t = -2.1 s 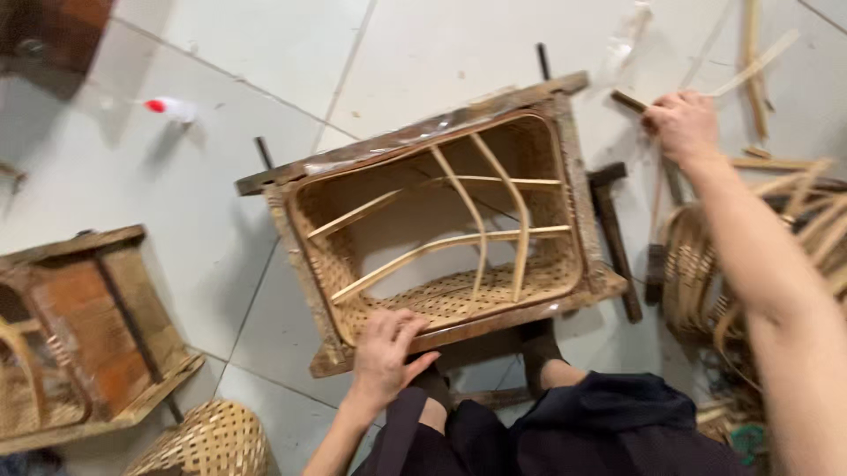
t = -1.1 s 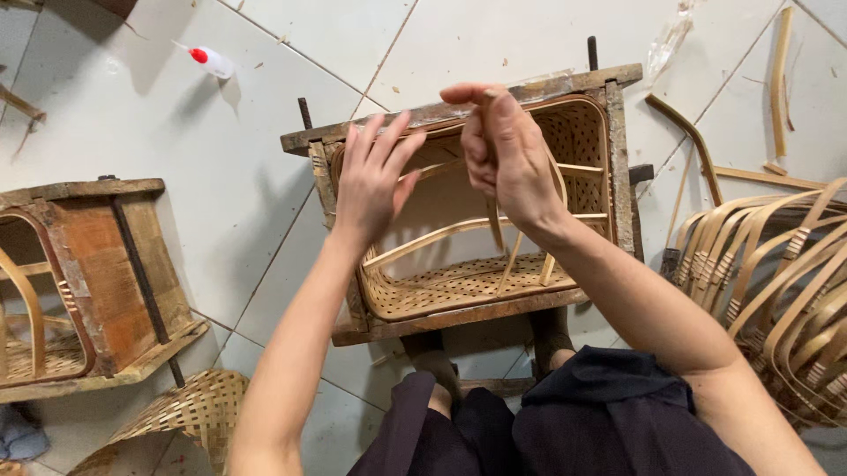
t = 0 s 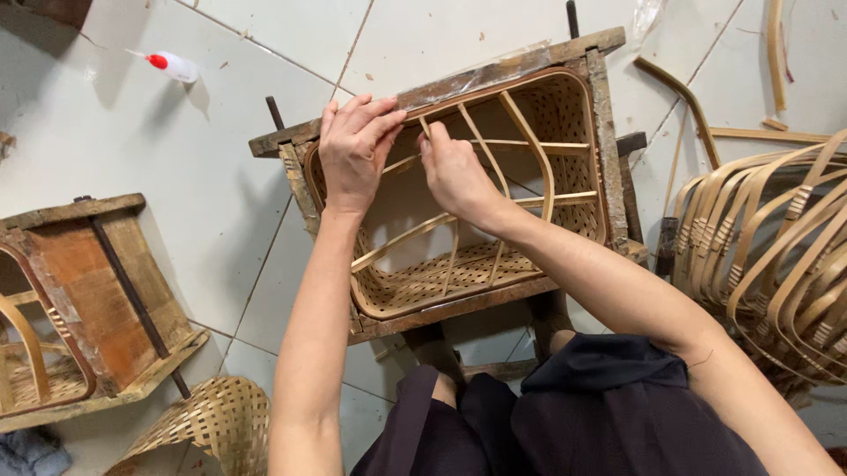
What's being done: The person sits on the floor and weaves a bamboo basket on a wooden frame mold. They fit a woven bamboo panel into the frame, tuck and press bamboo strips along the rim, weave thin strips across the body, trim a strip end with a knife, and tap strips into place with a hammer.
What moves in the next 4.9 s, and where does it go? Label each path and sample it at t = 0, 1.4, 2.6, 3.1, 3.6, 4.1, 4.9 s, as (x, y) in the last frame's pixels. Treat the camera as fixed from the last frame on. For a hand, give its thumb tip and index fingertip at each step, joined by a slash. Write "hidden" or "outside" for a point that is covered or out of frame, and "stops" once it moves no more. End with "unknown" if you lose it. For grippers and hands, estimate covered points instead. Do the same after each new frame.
thin pale bamboo strip: (453, 212) (446, 193) stops
curved darker bamboo strip: (688, 99) (646, 60) (417, 227) (414, 200) stops
hammer with wooden handle: (631, 198) (631, 198) (631, 198) (627, 206) (668, 86) (397, 139) (410, 113)
left hand: (399, 127)/(399, 112) (354, 135)/(349, 131) (355, 137)/(356, 125) (339, 279)/(319, 249) (360, 261)/(332, 225) (366, 252)/(334, 219) (363, 253)/(334, 221)
right hand: (425, 141)/(429, 141) outside/(603, 5) (387, 173)/(388, 148) (606, 179)/(624, 160) (642, 95)/(646, 69) (422, 147)/(386, 108) (432, 128)/(401, 91)

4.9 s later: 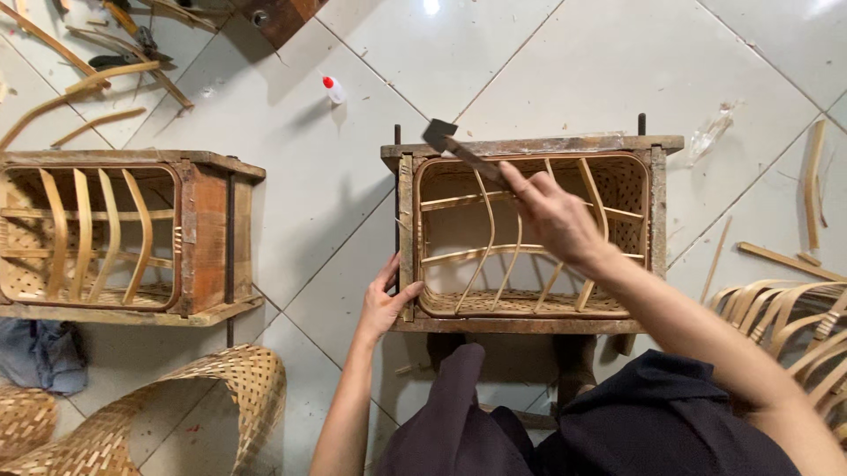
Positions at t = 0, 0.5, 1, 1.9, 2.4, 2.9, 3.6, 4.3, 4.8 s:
hammer with wooden handle: (506, 181) (558, 189) (615, 205) (687, 282) (663, 365) (609, 369) (560, 338) (486, 266) (489, 196)
left hand: (419, 287)/(400, 254) (416, 288)/(399, 255) (410, 289)/(395, 257) (395, 293)/(385, 268) (395, 310)/(384, 279) (399, 310)/(384, 279) (410, 303)/(394, 268) (401, 282)/(395, 263) (412, 283)/(396, 261)
right hand: (514, 199)/(500, 165) (564, 216)/(561, 175) (623, 232)/(628, 192) (685, 314)/(706, 281) (678, 395)/(681, 365) (642, 395)/(630, 362) (588, 361)/(555, 329) (498, 284)/(474, 252) (500, 210)/(484, 177)

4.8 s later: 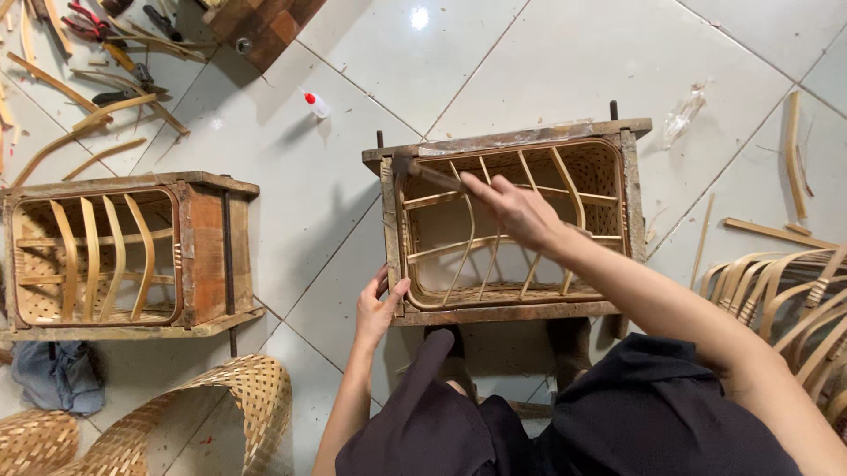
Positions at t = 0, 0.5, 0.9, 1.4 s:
hammer with wooden handle: (470, 190) (589, 180) (682, 184) (657, 207)
left hand: (406, 283)/(390, 263) (399, 287)/(384, 271) (387, 291)/(374, 277) (390, 293)/(377, 277)
right hand: (484, 203)/(464, 173) (596, 199)/(589, 160) (670, 204)/(691, 173) (635, 227)/(635, 213)

